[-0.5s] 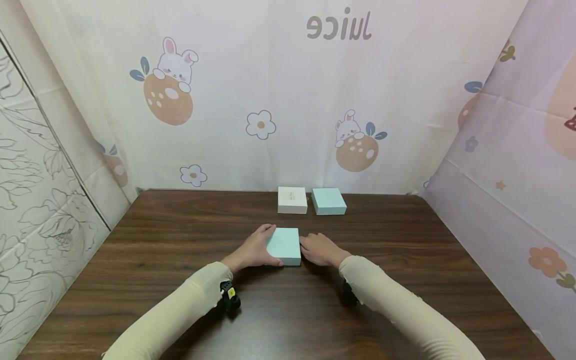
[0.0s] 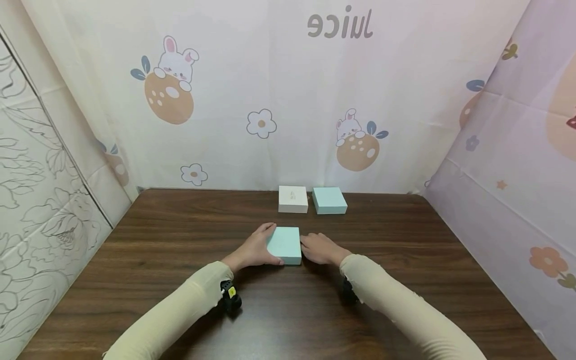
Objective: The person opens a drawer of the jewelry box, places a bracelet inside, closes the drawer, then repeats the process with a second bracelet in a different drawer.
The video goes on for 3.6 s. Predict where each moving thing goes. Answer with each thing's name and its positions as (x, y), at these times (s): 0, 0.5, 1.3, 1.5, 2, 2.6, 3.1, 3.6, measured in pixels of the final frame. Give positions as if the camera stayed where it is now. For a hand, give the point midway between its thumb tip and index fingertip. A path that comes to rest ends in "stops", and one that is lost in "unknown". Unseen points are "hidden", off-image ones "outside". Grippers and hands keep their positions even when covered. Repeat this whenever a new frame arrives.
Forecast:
mint green jewelry box: (284, 245) (284, 245) (276, 240) (272, 237) (264, 223) (260, 206) (257, 198) (254, 198)
left hand: (288, 243) (285, 242) (279, 237) (275, 235) (268, 221) (265, 206) (262, 198) (259, 197)
right hand: (308, 246) (309, 247) (298, 240) (294, 237) (286, 223) (280, 205) (277, 199) (274, 199)

